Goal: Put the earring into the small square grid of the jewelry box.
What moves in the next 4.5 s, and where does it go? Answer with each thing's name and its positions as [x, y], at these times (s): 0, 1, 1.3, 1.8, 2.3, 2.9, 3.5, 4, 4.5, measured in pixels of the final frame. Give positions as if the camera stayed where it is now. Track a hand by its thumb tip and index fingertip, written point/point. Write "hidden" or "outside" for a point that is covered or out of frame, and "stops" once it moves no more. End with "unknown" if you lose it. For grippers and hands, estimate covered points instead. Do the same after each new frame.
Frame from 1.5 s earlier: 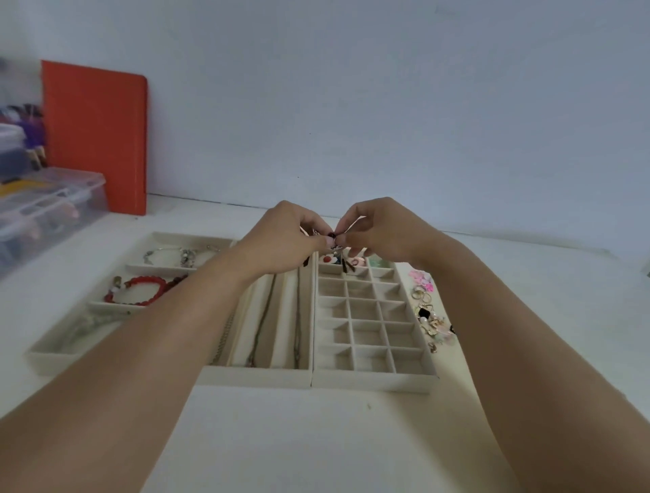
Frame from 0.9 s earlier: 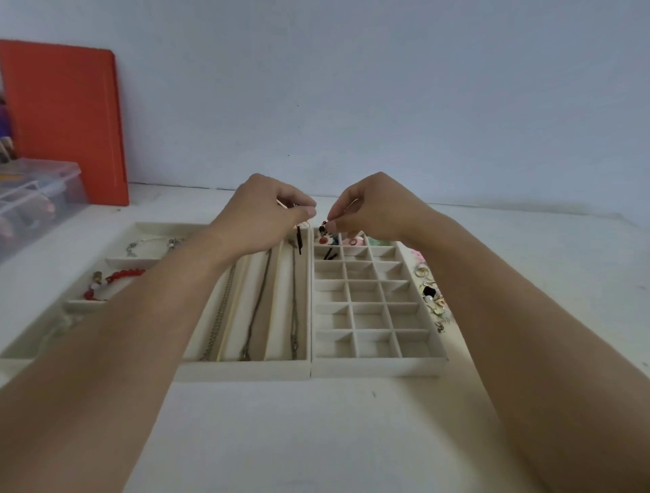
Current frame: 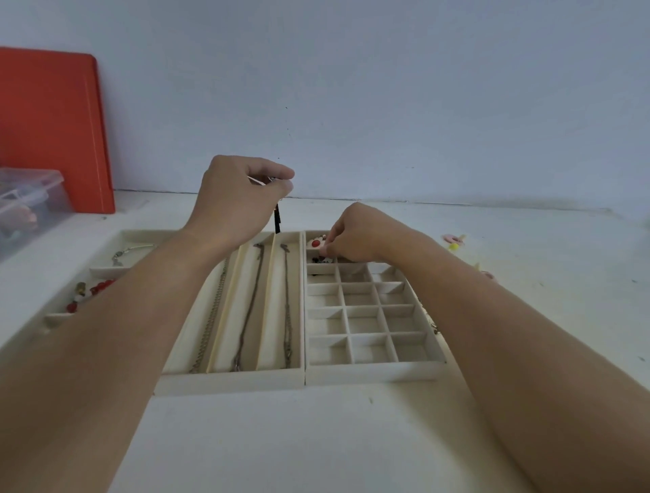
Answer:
black ribbon earring: [276, 208] [284, 188] [285, 216] [289, 190] [291, 195] [299, 221] [302, 217] [304, 213] [317, 220]
left hand: [286, 178]/[294, 172] [299, 183]/[304, 178] [302, 184]/[307, 179] [305, 187]/[310, 183] [306, 191]/[313, 186] [308, 194]/[315, 190] [304, 195]/[313, 190] [315, 207]/[296, 181] [315, 216]/[309, 192]
right hand: [318, 246]/[333, 251] [300, 237]/[324, 261] [300, 231]/[322, 262] [301, 224]/[322, 260] [323, 265]/[318, 266] [322, 264]/[329, 269] [308, 237]/[327, 264] [314, 186]/[317, 199] [321, 205]/[325, 214]

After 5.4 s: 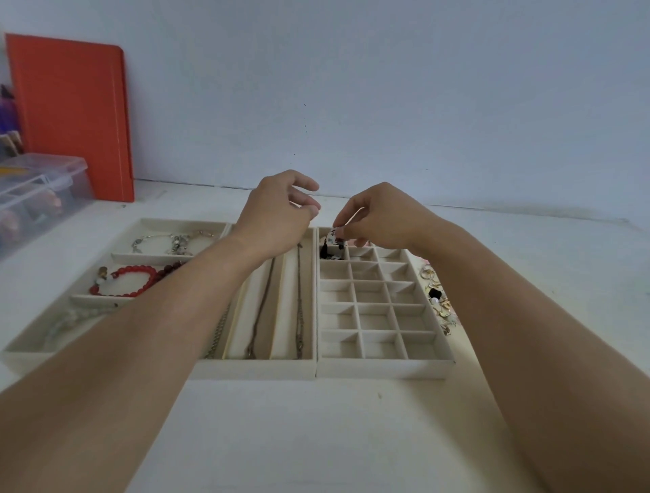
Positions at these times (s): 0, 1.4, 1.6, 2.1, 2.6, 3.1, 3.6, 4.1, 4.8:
black ribbon earring: [331, 243] [334, 254] stops
yellow bead earring: hidden hidden hidden hidden [500, 290] [500, 290] [495, 283] [495, 230] [464, 215]
left hand: [312, 204]/[318, 188] [311, 209]/[318, 197] [311, 208]/[319, 196] [311, 210]/[320, 198] [403, 239]/[409, 229] [474, 264]/[474, 258] [472, 265]/[472, 257] [493, 235]/[490, 221] [460, 199]/[453, 212]
right hand: [334, 231]/[336, 230] [335, 245]/[337, 249] [335, 248]/[335, 253] [346, 217]/[345, 225] [479, 251]/[474, 254] [489, 270]/[495, 287] [481, 293]/[488, 281] [495, 237]/[493, 238] [474, 247]/[468, 239]

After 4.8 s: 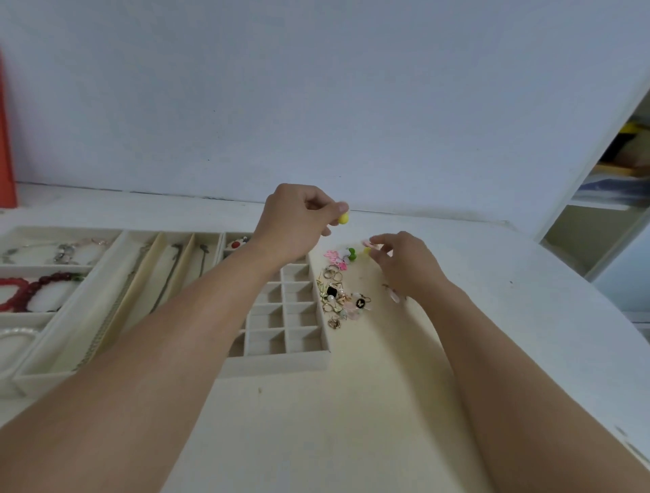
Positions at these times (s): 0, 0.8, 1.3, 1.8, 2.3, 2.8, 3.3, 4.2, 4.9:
yellow bead earring: [343, 218] [300, 219] [263, 243] [239, 233] [234, 224] [239, 236] [232, 232] [238, 218] [253, 222]
yellow bead earring: [366, 252] [358, 264] [294, 239] [248, 217] [245, 215] [255, 217] [270, 231] [262, 257] [262, 257]
left hand: [343, 203]/[339, 215] [295, 204]/[299, 211] [254, 234]/[273, 241] [241, 220]/[248, 237] [235, 213]/[238, 222] [249, 222]/[244, 234] [232, 217]/[238, 224] [231, 214]/[227, 210] [252, 229]/[240, 226]
right hand: [372, 247]/[370, 240] [369, 263]/[366, 259] [304, 242]/[304, 241] [259, 220]/[258, 213] [246, 217]/[254, 212] [254, 219]/[259, 214] [275, 231]/[270, 225] [268, 224]/[263, 221] [257, 218]/[260, 214]

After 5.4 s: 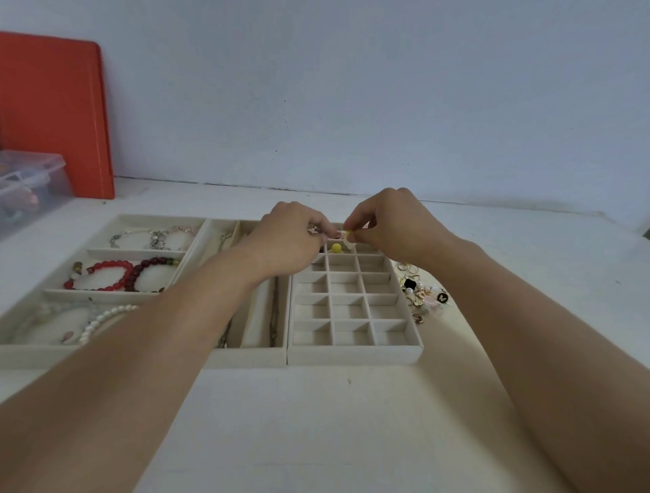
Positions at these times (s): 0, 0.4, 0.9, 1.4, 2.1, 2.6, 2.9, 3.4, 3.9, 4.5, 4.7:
black square earring: [410, 284] [410, 284] [410, 284] [410, 284] [410, 284] [407, 281] [424, 261] [413, 240] [398, 225] [393, 225] [395, 230]
left hand: [325, 233]/[340, 238] [325, 242]/[332, 236] [322, 241]/[330, 232] [318, 236]/[324, 230] [318, 239]/[329, 231] [354, 246]/[368, 234] [408, 249]/[406, 240] [410, 236]/[408, 240] [399, 230]/[402, 226] [395, 232]/[396, 227] [397, 235]/[398, 230]
right hand: [352, 235]/[345, 232] [346, 243]/[341, 238] [348, 242]/[342, 239] [350, 238]/[342, 240] [374, 217]/[369, 214] [410, 287]/[409, 282] [427, 261]/[426, 262] [476, 250]/[462, 250] [410, 277]/[401, 271] [396, 270]/[392, 271] [409, 248]/[413, 254]

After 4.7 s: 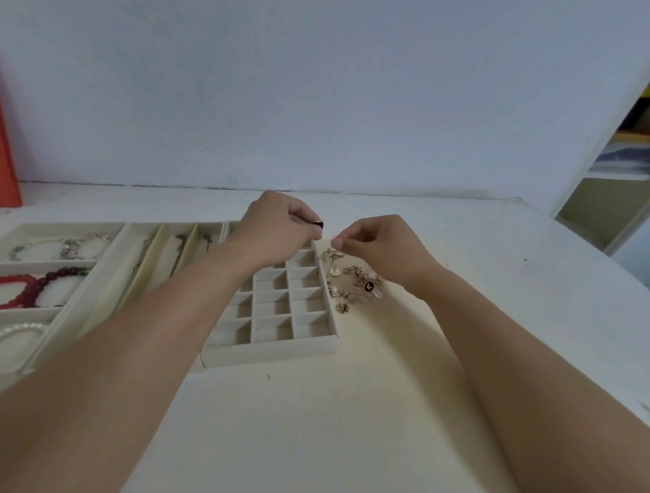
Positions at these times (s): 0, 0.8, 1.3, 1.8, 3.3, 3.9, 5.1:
black square earring: [319, 225] [326, 228] [280, 203] [271, 200] [296, 246] stops
black square earring: [334, 242] [335, 229] [310, 221] [299, 244] [305, 246] [299, 247] [299, 247]
round black and gold earring: [369, 287] [369, 287] [369, 287] [369, 287] [369, 287] [369, 287] [342, 242]
left hand: [321, 230]/[322, 224] [334, 234]/[331, 232] [282, 205]/[284, 206] [271, 201]/[268, 200] [274, 242]/[303, 245] [280, 234]/[299, 230] [345, 249]/[343, 246]
right hand: [334, 241]/[338, 247] [337, 224]/[336, 232] [317, 220]/[309, 215] [308, 237]/[294, 229] [307, 238]/[302, 242] [325, 228]/[318, 231] [349, 246]/[350, 244]

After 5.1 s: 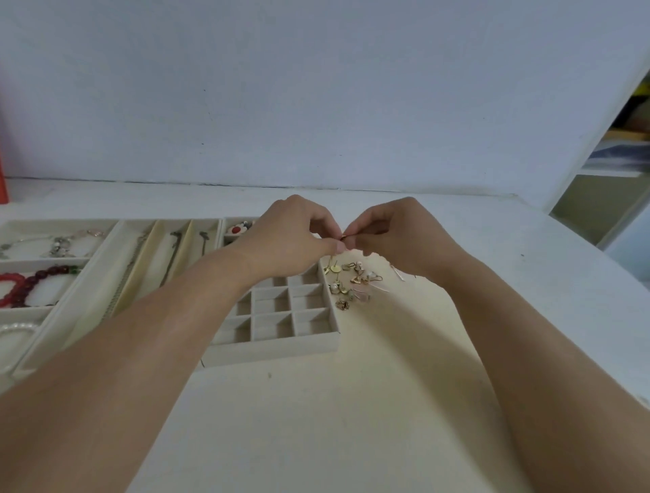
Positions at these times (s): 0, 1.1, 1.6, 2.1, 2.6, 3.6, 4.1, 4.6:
round black and gold earring: [342, 238] [315, 224] [315, 222] [315, 222] [317, 229] [238, 262] stops
round black and gold earring: hidden hidden hidden [330, 255] [338, 244] [294, 238] [249, 246] [242, 259]
left hand: [345, 245]/[343, 242] [312, 228]/[319, 222] [306, 223]/[318, 219] [308, 225]/[317, 221] [316, 231]/[318, 227] [233, 256]/[238, 255] [222, 252]/[231, 256] [225, 254]/[229, 252]
right hand: [349, 242]/[350, 240] [339, 259]/[342, 272] [355, 262]/[350, 261] [332, 259]/[336, 260] [344, 238]/[342, 245] [301, 234]/[300, 238] [250, 239]/[249, 244] [244, 250]/[236, 257]

